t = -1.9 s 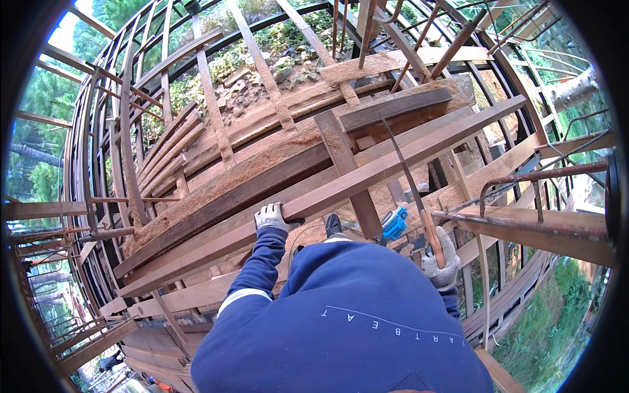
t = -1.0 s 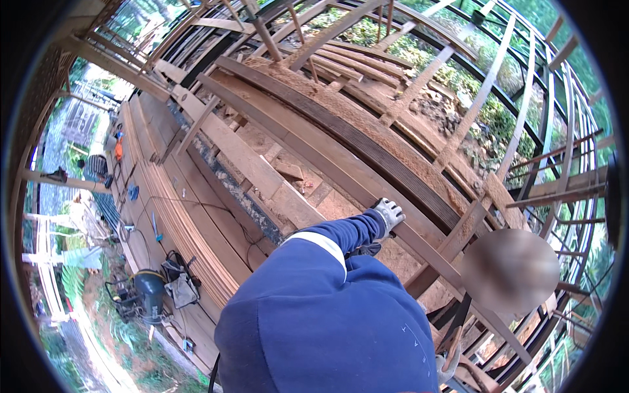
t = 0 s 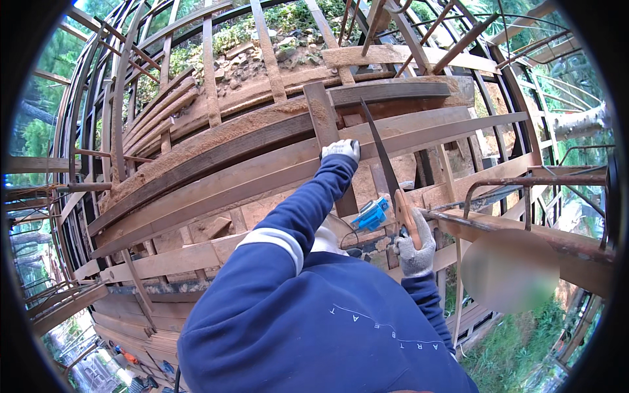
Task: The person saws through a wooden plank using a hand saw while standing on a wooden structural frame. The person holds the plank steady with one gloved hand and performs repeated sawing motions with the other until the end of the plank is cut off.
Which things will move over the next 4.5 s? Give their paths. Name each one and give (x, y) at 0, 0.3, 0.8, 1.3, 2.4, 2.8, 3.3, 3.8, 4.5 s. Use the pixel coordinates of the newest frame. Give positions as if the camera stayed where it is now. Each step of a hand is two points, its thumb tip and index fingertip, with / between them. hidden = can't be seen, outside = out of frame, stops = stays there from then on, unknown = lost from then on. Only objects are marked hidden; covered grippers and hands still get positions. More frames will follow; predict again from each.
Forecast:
hand saw with wooden handle: (392, 182) (395, 198) (405, 213) (406, 213) (398, 193) (400, 195) (398, 191) (395, 192) (394, 199)
right hand: (402, 236)/(413, 211) (407, 252)/(417, 225) (419, 266)/(427, 239) (422, 267)/(428, 240) (415, 249)/(421, 222) (414, 246)/(422, 219) (411, 241)/(420, 214) (409, 240)/(416, 214) (407, 248)/(415, 224)

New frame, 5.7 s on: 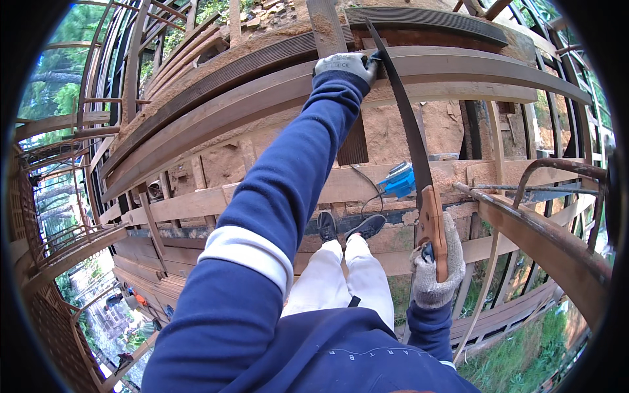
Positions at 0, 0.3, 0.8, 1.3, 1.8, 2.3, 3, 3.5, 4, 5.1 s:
hand saw with wooden handle: (419, 162) (406, 105) (403, 101) (403, 101) (403, 102) (406, 105) (412, 175) (411, 178) (410, 180) (417, 158)
long brown plank with one grooved face: (283, 92) (283, 90) (282, 88) (283, 88) (283, 87) (278, 91) (271, 98) (266, 97) (266, 97) (281, 95)
left hand: (379, 56)/(362, 64) (378, 55)/(361, 63) (376, 56)/(360, 63) (378, 55)/(362, 62) (379, 54)/(362, 61) (373, 54)/(354, 60) (358, 54)/(343, 58) (353, 55)/(341, 58) (354, 49)/(340, 60) (374, 51)/(363, 61)
right hand: (425, 244)/(443, 206) (417, 192)/(433, 153) (416, 190)/(435, 151) (414, 186)/(432, 150) (412, 187)/(431, 151) (406, 184)/(427, 149) (407, 252)/(437, 215) (404, 253)/(434, 216) (408, 262)/(435, 226) (423, 234)/(438, 201)

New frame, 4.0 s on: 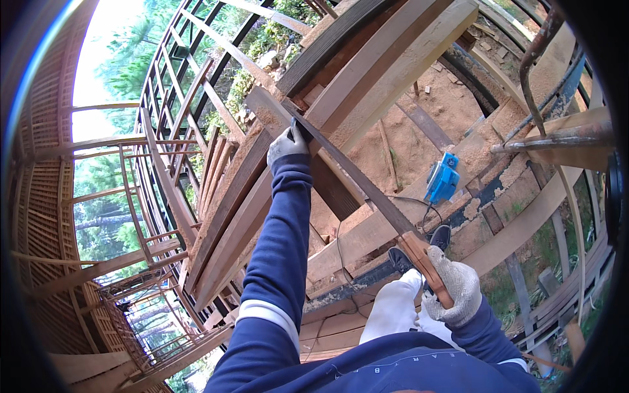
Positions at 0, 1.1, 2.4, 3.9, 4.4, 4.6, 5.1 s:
hand saw with wooden handle: (385, 206) (390, 179) (443, 127) (318, 122) (334, 147) (330, 144) (317, 131)
long brown plank with one grooved face: (259, 197) (273, 186) (260, 195) (259, 185) stops
left hand: (294, 119)/(297, 131) (305, 111)/(311, 120) (325, 151)/(291, 135) (321, 136)/(288, 119) (323, 138)/(288, 119) (321, 136)/(285, 118) (318, 134)/(283, 116)
right hand: (427, 282)/(428, 239) (431, 248)/(432, 207) (470, 227)/(483, 193) (361, 189)/(372, 144) (386, 230)/(387, 174) (385, 219)/(388, 165) (374, 194)/(367, 146)

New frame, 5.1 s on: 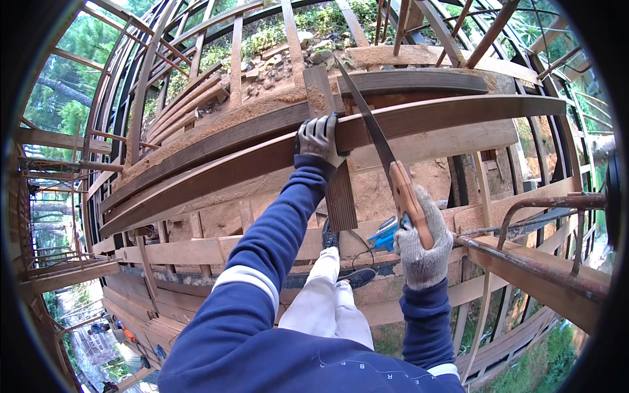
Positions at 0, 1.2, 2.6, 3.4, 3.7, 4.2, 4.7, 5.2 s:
hand saw with wooden handle: (386, 157) (386, 156) (393, 191) (393, 194) (393, 192) (392, 185) (383, 158) (385, 170)
right hand: (403, 233)/(417, 196) (403, 235)/(418, 195) (405, 253)/(420, 216) (408, 256)/(420, 219) (409, 262)/(422, 224) (408, 253)/(421, 217) (400, 227)/(412, 190) (394, 234)/(409, 198)

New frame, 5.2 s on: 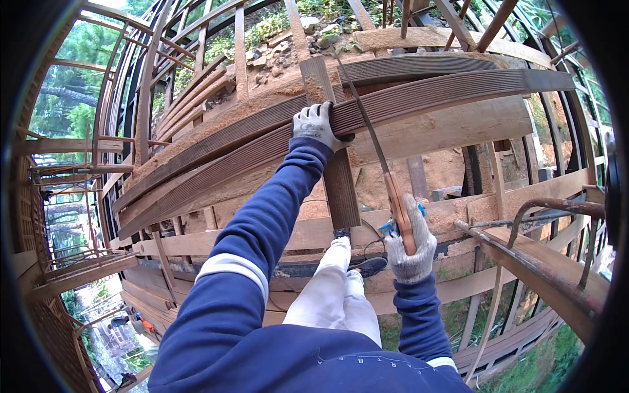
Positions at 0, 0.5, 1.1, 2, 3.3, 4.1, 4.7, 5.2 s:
hand saw with wooden handle: (385, 169) (386, 178) (394, 210) (481, 274) (361, 301) (351, 311) (356, 309) (375, 302)
long brown plank with one grooved face: (268, 146) (266, 148) (267, 147) (273, 148) (243, 182) (244, 152) (251, 152) (251, 143)
left hand: (349, 138)/(327, 103) (348, 139)/(324, 104) (349, 141)/(327, 106) (356, 140)/(334, 101) (237, 202)/(231, 169) (218, 182)/(230, 151) (227, 173)/(241, 154) (240, 166)/(246, 132)
right hand: (395, 236)/(411, 199) (397, 242)/(413, 205) (404, 286)/(418, 249) (441, 365)/(470, 341) (361, 327)/(370, 320) (348, 334)/(346, 334) (353, 335)/(355, 332) (357, 341)/(378, 332)

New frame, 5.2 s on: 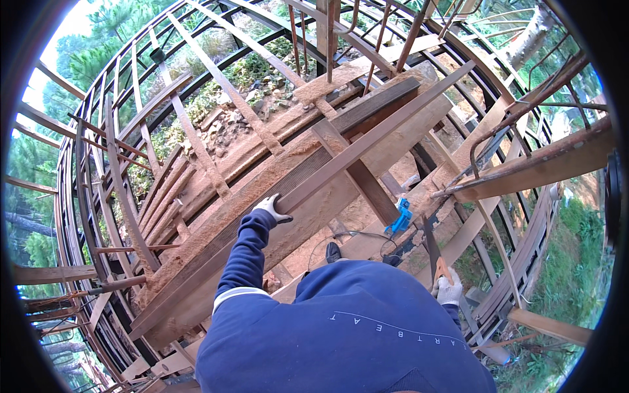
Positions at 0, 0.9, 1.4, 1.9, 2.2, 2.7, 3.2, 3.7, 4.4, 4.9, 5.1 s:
hand saw with wooden handle: (433, 251) (410, 168) (416, 173) (403, 158) (393, 149) (392, 148) (406, 163) (414, 174) (388, 142) (408, 166) (389, 146)
long brown plank with one grooved face: (290, 199) (306, 185) stops
left hand: (292, 219)/(277, 194) (356, 158)/(338, 148) stops
right hand: (442, 279)/(447, 267) (437, 204)/(434, 185) (444, 205)/(440, 185) (431, 189)/(426, 171) (421, 177)/(416, 161) (421, 179)/(417, 161) (436, 195)/(431, 173) (445, 208)/(439, 187) (416, 174)/(413, 156) (435, 196)/(432, 176) (411, 173)/(410, 155)

